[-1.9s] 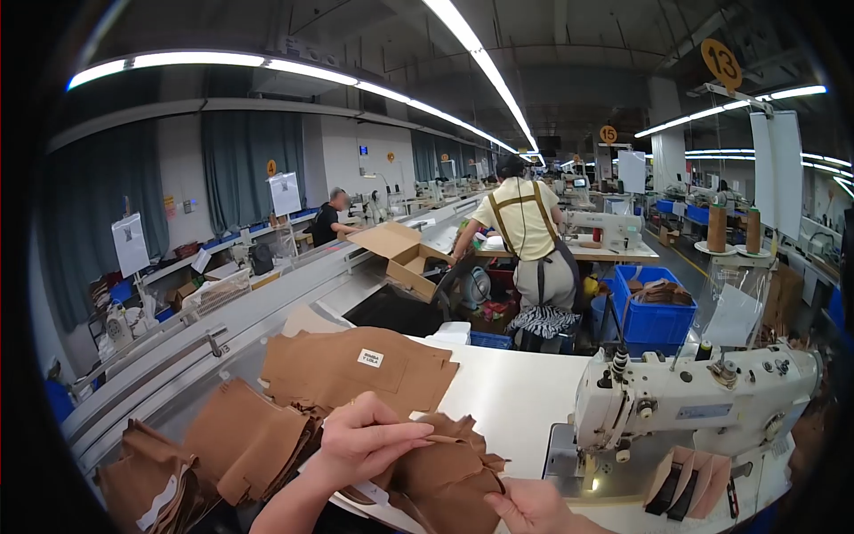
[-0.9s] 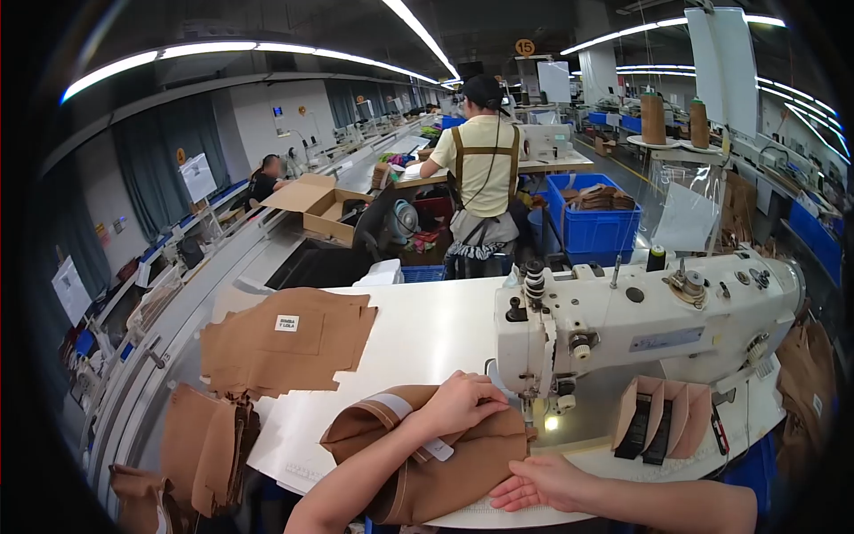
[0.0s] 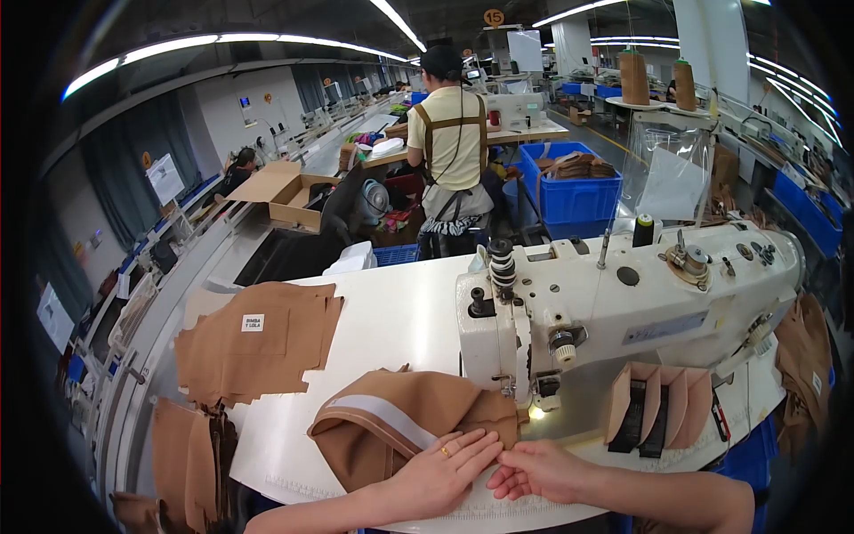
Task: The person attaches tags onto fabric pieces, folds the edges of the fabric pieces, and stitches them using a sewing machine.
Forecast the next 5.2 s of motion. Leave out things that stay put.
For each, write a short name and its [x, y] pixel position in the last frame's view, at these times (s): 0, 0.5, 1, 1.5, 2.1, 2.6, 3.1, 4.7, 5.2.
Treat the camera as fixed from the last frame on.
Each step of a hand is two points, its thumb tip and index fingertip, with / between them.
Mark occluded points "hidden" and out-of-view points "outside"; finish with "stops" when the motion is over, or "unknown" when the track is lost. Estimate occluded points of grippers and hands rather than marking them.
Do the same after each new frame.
left hand: [470, 480]/[495, 449] [467, 463]/[482, 452] [467, 475]/[489, 461] [489, 427]/[490, 415] [503, 424]/[505, 403] [502, 421]/[509, 406] [497, 427]/[506, 405] unknown
right hand: [500, 456]/[490, 469] [530, 453]/[526, 424] [518, 453]/[508, 432] [521, 455]/[511, 438] stops

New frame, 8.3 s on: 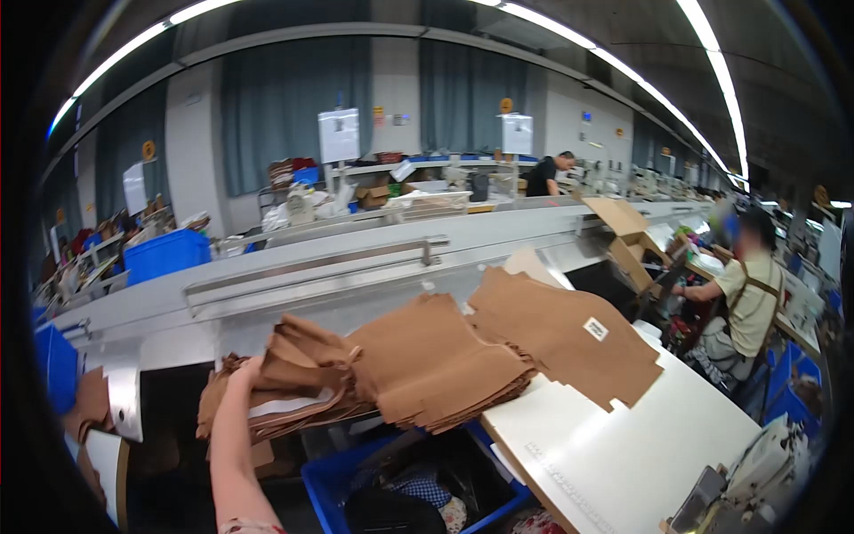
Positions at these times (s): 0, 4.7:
brown fabric piece with white patch: [287, 374] [308, 372]

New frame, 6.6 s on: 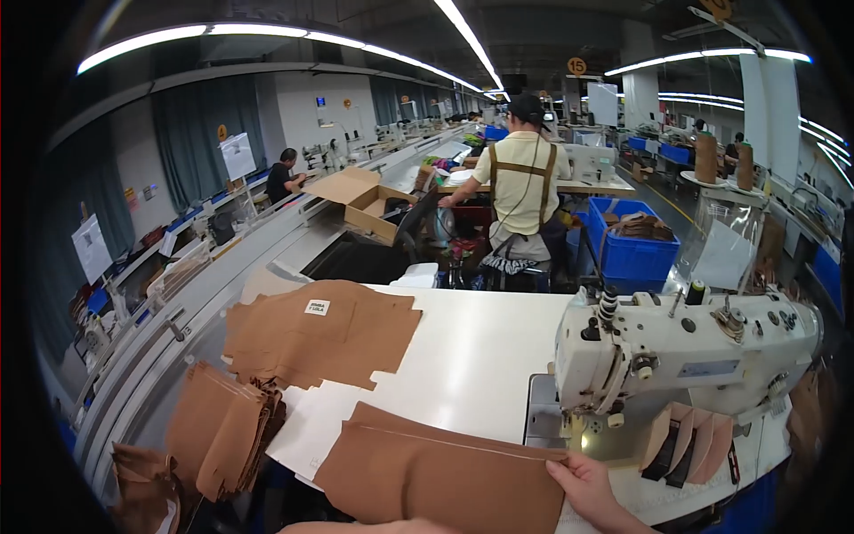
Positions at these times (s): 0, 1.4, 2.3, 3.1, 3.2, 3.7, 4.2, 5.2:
brown fabric panel with white seam line: [440, 474] [457, 489] [460, 489] [458, 486] [460, 487] [459, 486] [458, 484] [461, 477]
left hand: outside/[526, 530] [539, 457]/[537, 455] [545, 452]/[539, 454] [535, 450]/[545, 429] [541, 452]/[550, 428] [543, 455]/[553, 440] [541, 451]/[544, 444] [552, 453]/[552, 447]
right hand: [551, 466]/[539, 459] [558, 460]/[548, 454] [550, 465]/[552, 450] [551, 463]/[550, 453] [552, 462]/[551, 455] [557, 456]/[553, 449] [554, 464]/[554, 446] [567, 467]/[578, 436]

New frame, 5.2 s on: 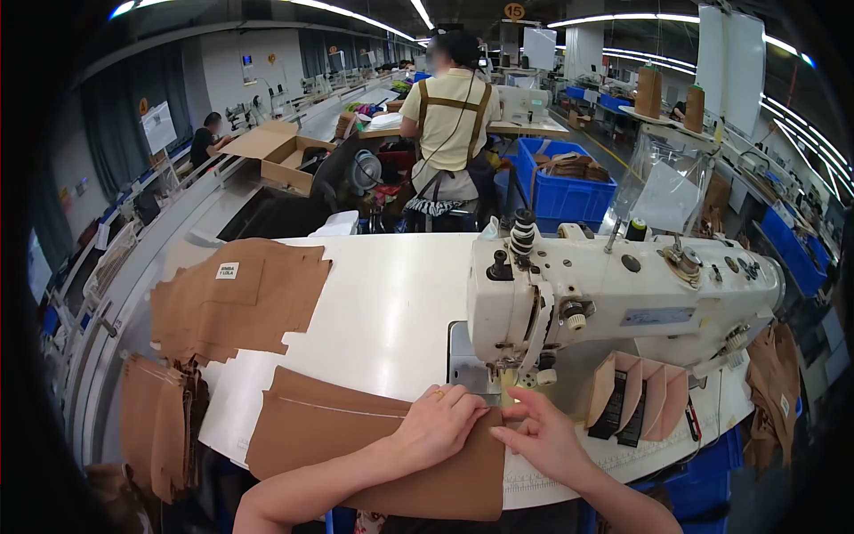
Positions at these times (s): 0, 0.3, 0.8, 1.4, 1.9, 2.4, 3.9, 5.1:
brown fabric panel with white seam line: [380, 447] [386, 447] [401, 454] [384, 447] [380, 445] [364, 413] [368, 416] [362, 410]
left hand: [479, 414]/[479, 407] [485, 424]/[483, 410] [472, 429]/[490, 411] [483, 422]/[483, 416] [480, 418]/[480, 412] [479, 401]/[482, 393] [481, 375]/[473, 377] [489, 466]/[487, 426]
right hand: [498, 430]/[508, 393] [492, 423]/[493, 393] [498, 425]/[495, 399] [498, 423]/[491, 418] [494, 425]/[491, 426] [487, 424]/[499, 408] [495, 417]/[497, 398] [523, 444]/[521, 434]

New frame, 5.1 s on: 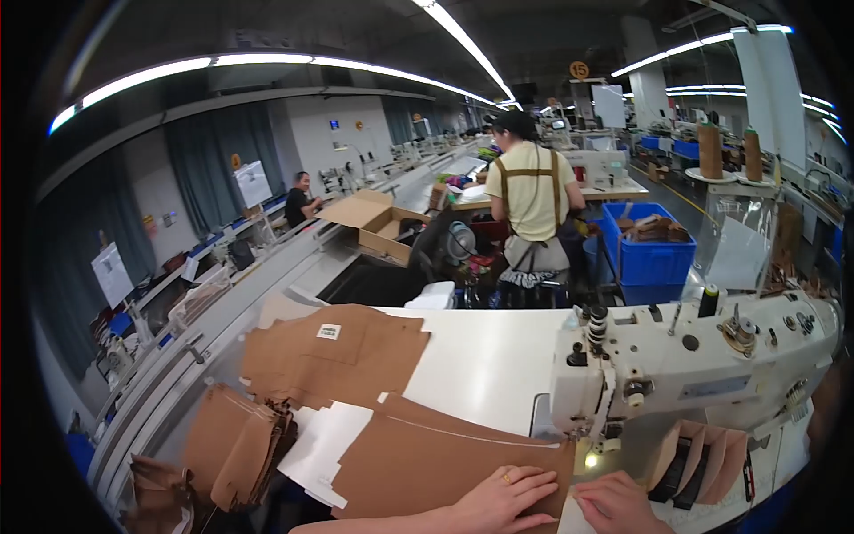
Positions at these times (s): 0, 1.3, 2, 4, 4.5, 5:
brown fabric panel with white seam line: [447, 465] hidden [422, 461] hidden hidden hidden

